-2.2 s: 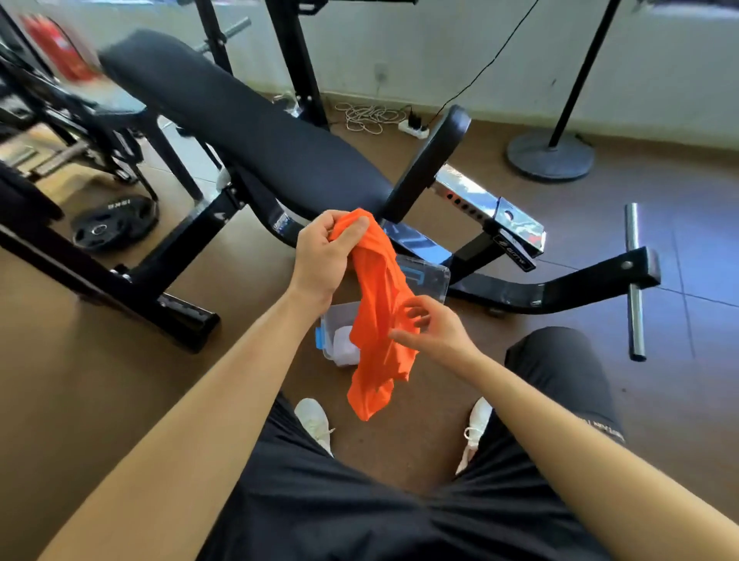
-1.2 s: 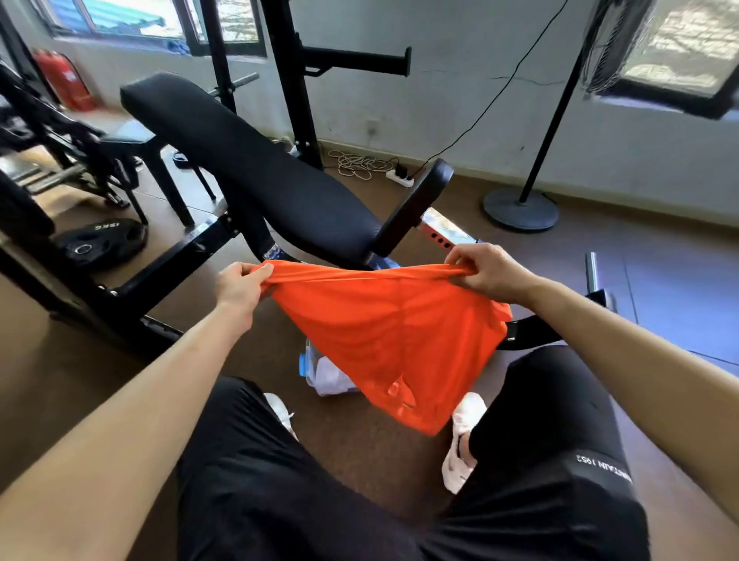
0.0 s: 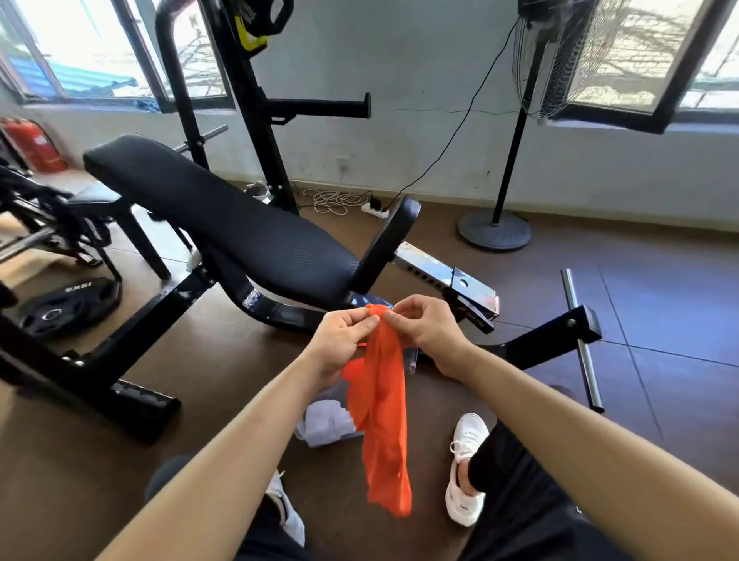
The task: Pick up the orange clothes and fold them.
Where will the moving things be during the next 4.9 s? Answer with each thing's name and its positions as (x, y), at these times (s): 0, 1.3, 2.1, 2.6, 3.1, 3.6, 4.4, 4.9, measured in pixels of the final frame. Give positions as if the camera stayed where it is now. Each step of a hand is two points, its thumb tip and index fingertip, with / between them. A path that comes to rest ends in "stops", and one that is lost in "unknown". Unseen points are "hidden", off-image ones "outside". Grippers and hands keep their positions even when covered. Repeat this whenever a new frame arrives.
orange cloth garment: (382, 407) (301, 342) (360, 367) (360, 349) (362, 332) (374, 373) (370, 372) (376, 384)
left hand: (376, 319)/(390, 319) (257, 234)/(275, 238) (206, 344)/(220, 333) (224, 338)/(235, 319) (234, 296)/(233, 306) (253, 314)/(244, 327) (355, 280)/(359, 289) (340, 327)/(326, 303)
right hand: (385, 316)/(392, 320) (339, 389)/(344, 394) (472, 287)/(461, 279) (462, 273)/(458, 258) (464, 236)/(473, 245) (455, 270)/(464, 273) (356, 305)/(351, 292) (391, 277)/(381, 277)

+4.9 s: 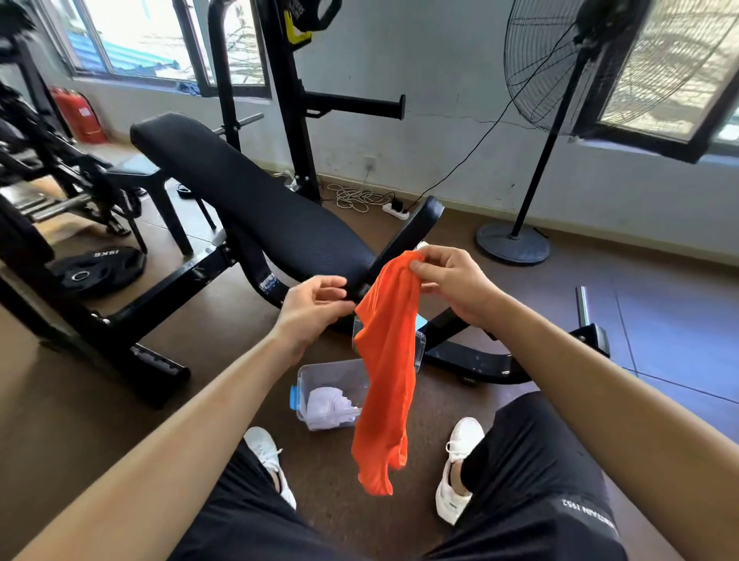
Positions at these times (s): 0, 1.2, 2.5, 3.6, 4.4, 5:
orange cloth garment: (387, 364) (378, 346) (383, 357) (381, 351) (431, 318) (408, 349)
left hand: (358, 307)/(347, 285) (333, 284)/(322, 283) (380, 259)/(389, 267) (369, 289)/(368, 275) (379, 390)/(384, 379) (352, 380)/(355, 374)
right hand: (412, 266)/(402, 265) (441, 276)/(439, 277) (397, 277)/(403, 272) (426, 293)/(387, 280) (514, 227)/(488, 202) (488, 286)/(472, 266)

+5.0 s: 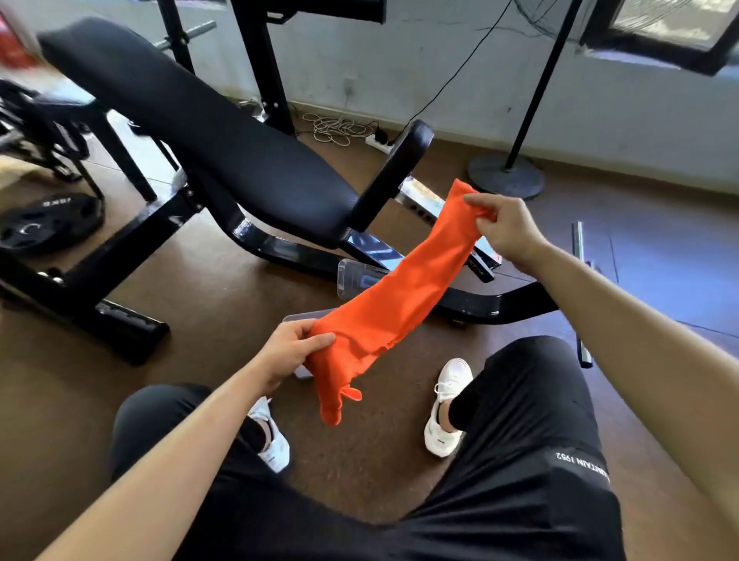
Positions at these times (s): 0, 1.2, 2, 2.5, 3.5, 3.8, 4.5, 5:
orange cloth garment: (395, 301) (344, 327) (377, 352) (358, 341) (344, 356) (368, 323) stops
left hand: (333, 337)/(337, 330) (325, 284)/(320, 278) (361, 331)/(358, 323) (343, 306)/(338, 300) (349, 344)/(345, 323) (357, 341)/(355, 331) (350, 329)/(362, 335) (346, 308)/(345, 282)
right hand: (486, 225)/(467, 202) (373, 326)/(366, 316) (395, 323)/(385, 309) (387, 308)/(399, 286) (340, 316)/(336, 313) (375, 273)/(377, 272) (401, 254)/(406, 262) (396, 313)/(394, 301)

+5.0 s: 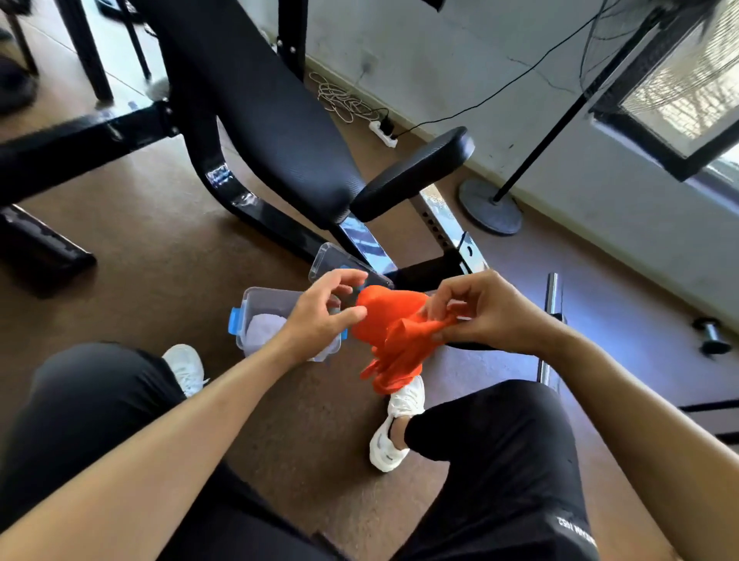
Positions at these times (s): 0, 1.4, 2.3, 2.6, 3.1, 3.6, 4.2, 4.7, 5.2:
orange cloth garment: (396, 333) (332, 383) (386, 330) (417, 324) (409, 350) (371, 362) (378, 370) (385, 371) (393, 366)
left hand: (366, 311)/(368, 280) (377, 327)/(379, 325) (394, 347)/(392, 323) (389, 349)/(392, 338) (385, 355)/(405, 321) (374, 343)/(395, 310) (364, 358)/(391, 299) (390, 374)/(400, 333) (382, 358)/(376, 342)
right hand: (434, 336)/(437, 323) (380, 352)/(380, 343) (421, 282)/(411, 274) (481, 257)/(474, 252) (467, 303)/(466, 298) (402, 303)/(392, 300) (385, 342)/(385, 321) (400, 340)/(401, 325) (420, 334)/(429, 323)

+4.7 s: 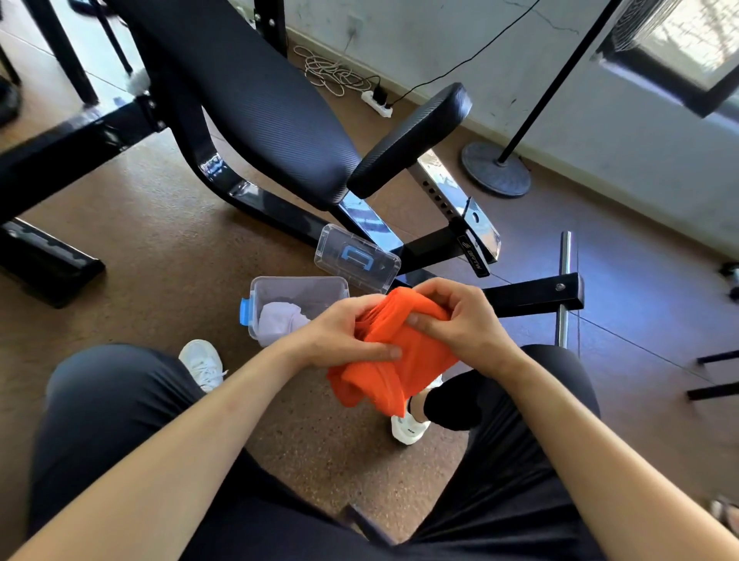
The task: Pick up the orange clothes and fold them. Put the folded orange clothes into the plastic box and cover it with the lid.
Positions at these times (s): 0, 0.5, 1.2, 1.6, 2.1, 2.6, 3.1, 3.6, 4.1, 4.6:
orange cloth garment: (393, 349) (401, 344) (372, 323) (370, 324) (377, 317) (327, 340) (314, 307) (320, 321) stops
left hand: (398, 352)/(405, 310) (389, 336)/(382, 321) (370, 294)/(368, 303) (374, 300)/(366, 291) (370, 290)/(365, 274) (327, 327)/(305, 313) (312, 295)/(302, 291) (318, 312)/(315, 305) (312, 332)/(316, 317) (282, 304)/(284, 296)
right hand: (405, 317)/(405, 301) (426, 308)/(434, 297) (380, 341)/(384, 308) (373, 370)/(362, 341) (376, 337)/(391, 284) (337, 348)/(330, 324) (344, 312)/(344, 300) (346, 325)/(347, 298) (346, 323)/(350, 295) (377, 277)/(394, 262)

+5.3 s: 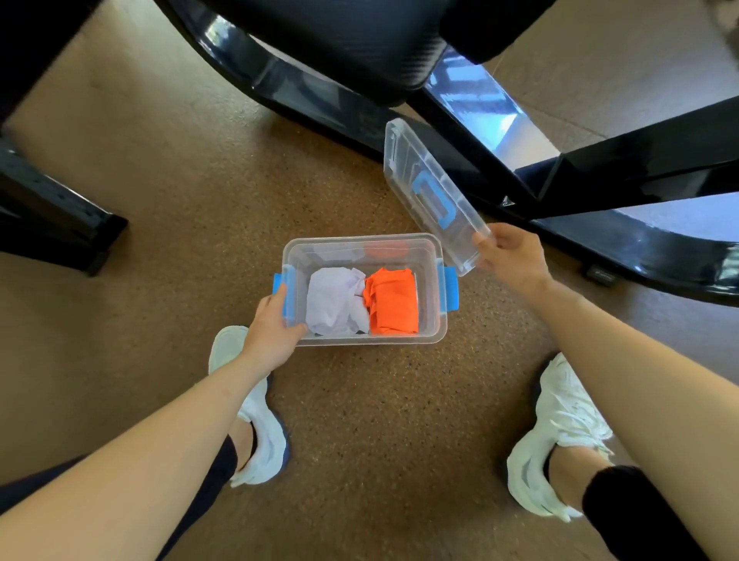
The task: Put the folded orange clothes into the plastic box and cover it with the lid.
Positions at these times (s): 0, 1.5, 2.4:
clear plastic lid with blue handle: (434, 197) (370, 291) (369, 290)
left hand: (309, 322)/(288, 282) (298, 315)/(267, 280) (297, 314)/(280, 278)
right hand: (475, 234)/(474, 231) (439, 313)/(460, 299) (438, 312)/(448, 293)

